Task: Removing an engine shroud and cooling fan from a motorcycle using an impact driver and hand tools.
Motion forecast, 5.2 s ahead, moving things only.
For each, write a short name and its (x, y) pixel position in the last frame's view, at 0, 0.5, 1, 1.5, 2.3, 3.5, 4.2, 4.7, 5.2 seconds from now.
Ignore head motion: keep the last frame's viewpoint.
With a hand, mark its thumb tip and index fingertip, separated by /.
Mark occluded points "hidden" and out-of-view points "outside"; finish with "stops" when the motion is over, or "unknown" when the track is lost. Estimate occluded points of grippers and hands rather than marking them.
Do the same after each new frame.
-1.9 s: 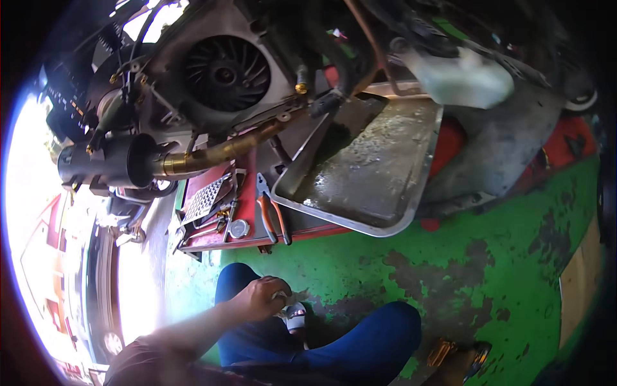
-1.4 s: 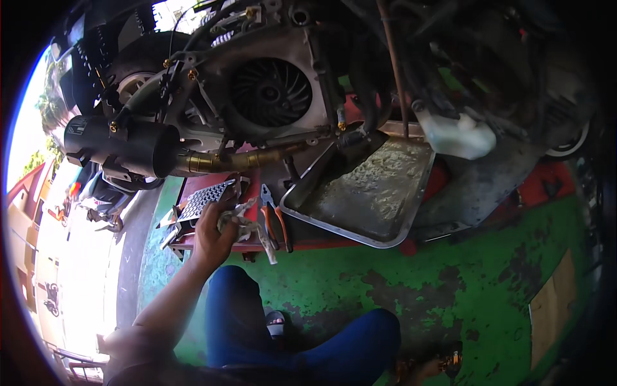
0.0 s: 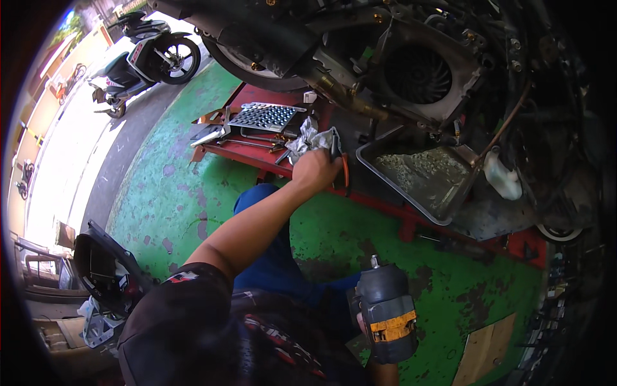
black and orange cordless impact driver: (386, 314) (394, 313) (430, 328) (426, 332) (370, 281) (366, 250) (356, 222) (352, 196) (346, 191)
crumpled white rag: (313, 141) (311, 137) (321, 132) (306, 115) stops
long steel socket extension: hidden hidden hidden (292, 146) (313, 169) (336, 164) (368, 135) (371, 126) (372, 123)
left hand: (342, 159)/(325, 166) (327, 161)/(312, 160) (312, 124)/(313, 110) (281, 160)/(278, 156) (298, 133)/(310, 136) (325, 134)/(334, 138) (367, 139)/(383, 157) (367, 121)/(383, 142) (369, 117)/(386, 133)
right hand: (369, 316)/(377, 299) (373, 312)/(379, 298) (408, 322)/(413, 316) (401, 330)/(410, 323) (389, 264)/(368, 249) (332, 258)/(342, 236) (368, 222)/(352, 206) (332, 200)/(337, 186) (331, 200)/(339, 186)

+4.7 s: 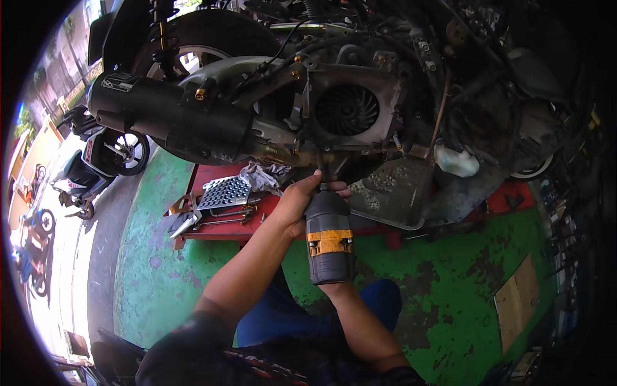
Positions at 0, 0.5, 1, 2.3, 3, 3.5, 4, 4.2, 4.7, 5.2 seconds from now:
black and orange cordless impact driver: (329, 237) (322, 236) (324, 237) (332, 268) (322, 232) (306, 218) (314, 219) (307, 223) (319, 243) (348, 191)
long steel socket extension: (322, 171) (322, 169) (325, 170) (319, 188) (308, 149) (306, 138) (305, 135) (305, 136) (309, 150) (331, 98)
left hand: (317, 170)/(338, 181) (317, 165)/(337, 172) (322, 165)/(337, 177) (312, 157)/(328, 160) (294, 162)/(325, 169) (297, 148)/(323, 155) (303, 144)/(330, 157) (300, 145)/(325, 157) (307, 162)/(331, 175) (334, 111)/(356, 125)
right hand: (312, 248)/(313, 233) (312, 249)/(314, 234) (303, 252)/(308, 237) (359, 269)/(327, 255) (344, 237)/(318, 221) (315, 226)/(313, 211) (315, 234)/(307, 216) (290, 243)/(303, 218) (307, 261)/(312, 237) (328, 215)/(328, 179)

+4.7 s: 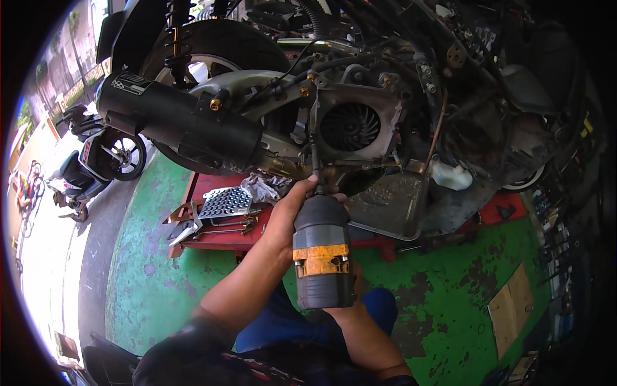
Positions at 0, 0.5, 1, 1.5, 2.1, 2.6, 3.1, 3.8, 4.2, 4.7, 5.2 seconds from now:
black and orange cordless impact driver: (322, 253) (352, 203) (344, 197) (339, 202) (360, 233) (416, 219) (408, 208) (412, 214) (413, 230) (396, 256) (379, 239)
long steel socket extension: (315, 164) (339, 116) (336, 113) (337, 115) (354, 135) (408, 141) (401, 136) (405, 137) (414, 148) (394, 186) (381, 176)
left hand: (313, 176)/(335, 188) (341, 128)/(361, 142) (338, 124)/(359, 132) (341, 123)/(359, 136) (357, 146)/(375, 158) (411, 154)/(423, 167) (405, 145)/(420, 156) (414, 148)/(422, 162) (419, 162)/(426, 174) (401, 200)/(405, 211) (384, 187)/(389, 196)
right hand: (311, 269)/(316, 247) (334, 226)/(334, 192) (323, 228)/(335, 197) (321, 231)/(332, 207) (336, 255)/(347, 231) (382, 234)/(391, 221) (377, 221)/(389, 206) (377, 225)/(383, 211) (382, 240)/(390, 228) (364, 264)/(368, 252) (348, 249)/(357, 235)

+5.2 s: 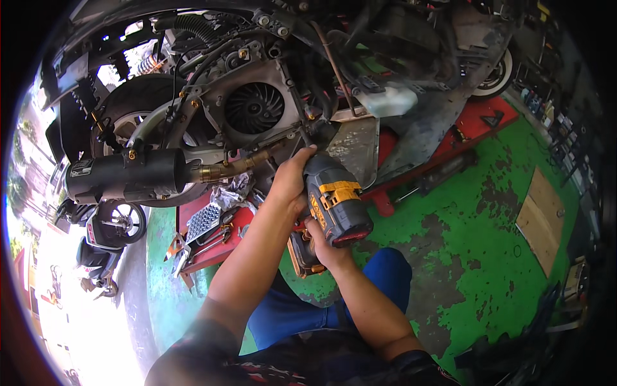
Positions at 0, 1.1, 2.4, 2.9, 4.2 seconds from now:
black and orange cordless impact driver: (335, 200) (341, 197) (339, 204) (344, 203) (436, 265)
long steel socket extension: (307, 138) (312, 134) (311, 135) (314, 141) (391, 181)
left hand: (313, 147)/(324, 153) (325, 144)/(329, 151) (322, 143)/(331, 149) (270, 137)/(278, 138) (267, 137)/(272, 139)
right hand: (306, 221)/(310, 204) (313, 216)/(317, 202) (315, 222)/(317, 211) (316, 223)/(319, 216) (406, 277)/(405, 271)

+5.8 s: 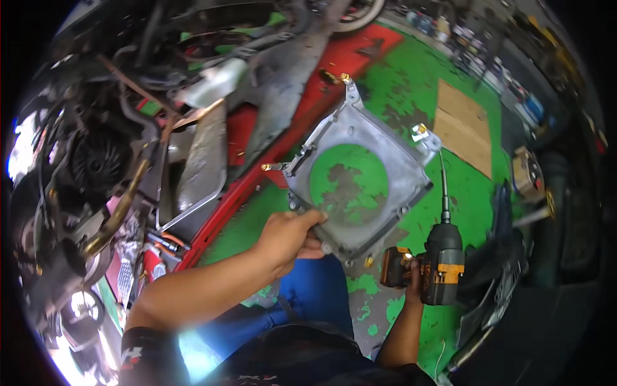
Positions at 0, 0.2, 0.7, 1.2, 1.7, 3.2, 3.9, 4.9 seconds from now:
black and orange cordless impact driver: (440, 265) (433, 282) (391, 303) (392, 297) (391, 288) (395, 279) (369, 272) (368, 257)
long steel socket extension: (445, 195) (442, 214) (388, 238) (385, 235) (379, 233) (370, 241) (394, 245) hidden
gray square fan shroud with round opening: (351, 182) (372, 166) (361, 151) (356, 152) (357, 164) (354, 190) (332, 179) (339, 186)
left hand: (321, 216)/(320, 228) (357, 191)/(355, 198) (355, 173)/(352, 183) (351, 177)/(348, 186) (348, 187)/(347, 200) (339, 213)/(337, 224) (324, 200)/(324, 208) (329, 206)/(327, 214)
right hand: (414, 262)/(413, 260) (409, 278)/(412, 275) (365, 305)/(380, 289) (365, 302)/(376, 287) (370, 300)/(374, 291) (378, 299)/(381, 291) (366, 285)/(380, 271) (377, 212)/(379, 218)

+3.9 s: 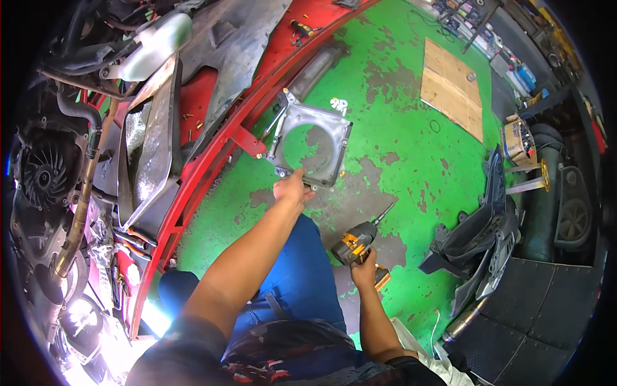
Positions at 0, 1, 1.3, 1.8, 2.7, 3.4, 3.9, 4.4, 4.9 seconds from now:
black and orange cordless impact driver: (357, 246) (355, 229) stops
gray square fan shroud with round opening: (309, 146) (318, 152) (331, 152) (347, 150) (361, 153) (360, 156) (353, 161) stops
left hand: (302, 169)/(303, 178) (308, 175)/(306, 184) (321, 174)/(317, 187) (329, 196)/(313, 188) (130, 267)/(113, 261) (127, 257)/(111, 253) stops
right hand: (354, 259)/(369, 243) (363, 179)/(365, 186) (349, 176)/(352, 186) (358, 170)/(359, 172) (364, 164)/(365, 165) (362, 161)/(367, 156) (318, 140)/(333, 117) (256, 127)/(274, 99) (253, 130)/(262, 105)

